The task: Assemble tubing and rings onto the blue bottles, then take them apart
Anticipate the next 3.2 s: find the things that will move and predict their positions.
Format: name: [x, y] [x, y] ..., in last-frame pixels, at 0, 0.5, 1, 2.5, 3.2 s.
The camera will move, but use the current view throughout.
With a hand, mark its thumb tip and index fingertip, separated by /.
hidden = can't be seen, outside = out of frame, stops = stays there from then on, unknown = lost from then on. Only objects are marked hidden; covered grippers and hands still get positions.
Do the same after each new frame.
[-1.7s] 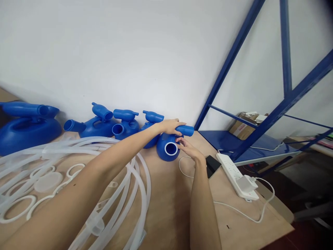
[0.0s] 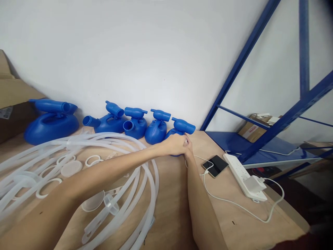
white plastic ring: hidden [112, 167] [96, 186] stops
blue bottle: [174, 140] [175, 142] [176, 138] [168, 135] [169, 141]
thin white plastic ring: [93, 161] [93, 161] [93, 161] hidden [105, 157]
left hand: [183, 146]/[183, 146] [108, 174]/[107, 176] [79, 165]/[85, 159] unknown

